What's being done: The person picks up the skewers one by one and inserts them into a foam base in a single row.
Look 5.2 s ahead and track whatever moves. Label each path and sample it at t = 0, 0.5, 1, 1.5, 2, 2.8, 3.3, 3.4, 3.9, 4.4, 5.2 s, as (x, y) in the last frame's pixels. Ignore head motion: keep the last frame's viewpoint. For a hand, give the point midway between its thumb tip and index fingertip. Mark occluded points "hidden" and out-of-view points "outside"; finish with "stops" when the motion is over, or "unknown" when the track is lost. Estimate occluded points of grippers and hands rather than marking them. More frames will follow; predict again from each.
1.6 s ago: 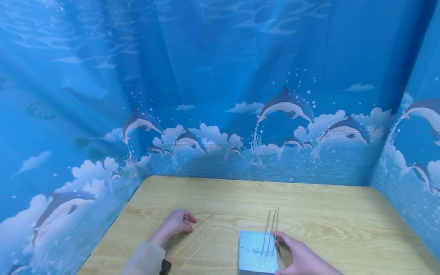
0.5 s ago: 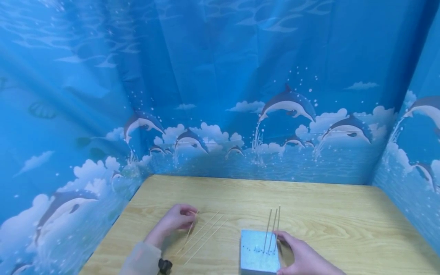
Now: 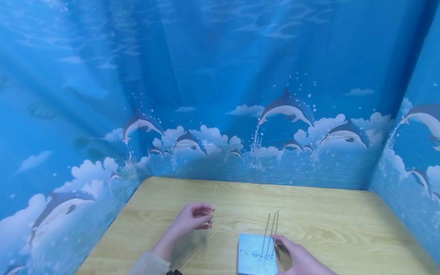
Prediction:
thin wooden skewer: (212, 215) (234, 219) (248, 223) (256, 227) (259, 229) stops
left hand: (212, 214) (235, 218) (249, 223) (258, 229) (261, 232) (261, 234) (261, 234) (260, 235) (261, 234) (260, 234) (244, 216)

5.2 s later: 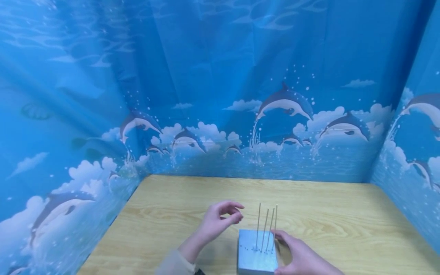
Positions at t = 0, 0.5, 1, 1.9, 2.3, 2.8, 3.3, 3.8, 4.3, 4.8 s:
thin wooden skewer: (193, 235) (193, 235) (193, 235) (193, 235) (193, 235) (193, 233) (192, 229) (191, 224) (203, 210) (226, 211)
left hand: (243, 212) (217, 202) (199, 212) (199, 224) (199, 226) (197, 227) (195, 226) (195, 220) (203, 208) (227, 211)

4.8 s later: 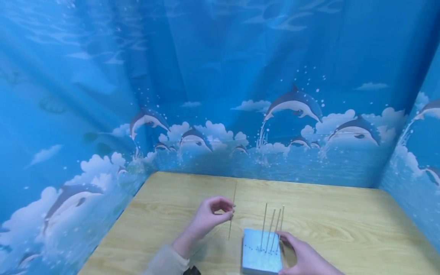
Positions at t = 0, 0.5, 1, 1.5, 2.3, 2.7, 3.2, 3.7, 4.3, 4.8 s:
thin wooden skewer: (232, 210) (252, 219) (257, 222) (258, 223) stops
left hand: (233, 210) (253, 221) (258, 224) (259, 226) (259, 229) (259, 230) (258, 230) (255, 225) (232, 214) (214, 222)

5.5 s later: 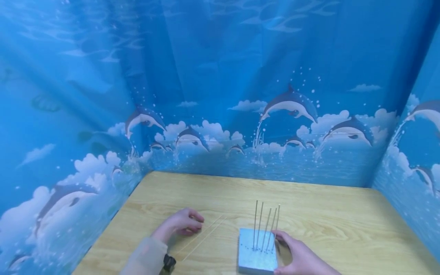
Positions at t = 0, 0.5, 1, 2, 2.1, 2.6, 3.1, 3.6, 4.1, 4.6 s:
thin wooden skewer: (201, 233) (201, 233) (201, 232) (199, 229) (200, 226) (210, 213) (227, 212) (245, 221) (247, 221) (250, 222)
left hand: (201, 224) (203, 229) (202, 230) (203, 225) (203, 222) (209, 213) (227, 211) (246, 222) (248, 221) (250, 224)

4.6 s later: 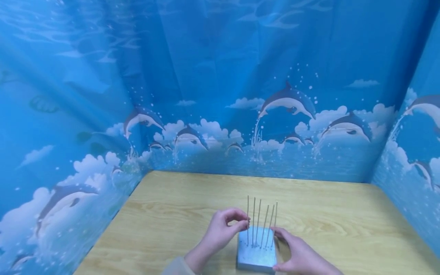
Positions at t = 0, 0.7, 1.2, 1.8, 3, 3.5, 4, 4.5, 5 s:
left hand: (248, 222) (248, 220) (248, 222) (248, 222) (216, 214) (205, 231) stops

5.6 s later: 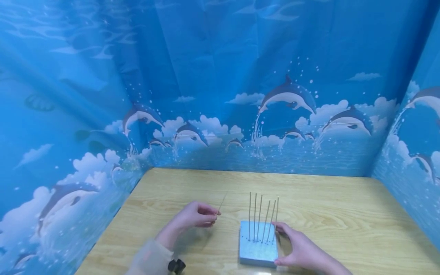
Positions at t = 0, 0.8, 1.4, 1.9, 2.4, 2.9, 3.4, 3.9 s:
thin wooden skewer: (217, 215) (228, 206) (241, 213) (243, 214) (244, 215) stops
left hand: (217, 217) (229, 206) (242, 215) (243, 216) (245, 217) stops

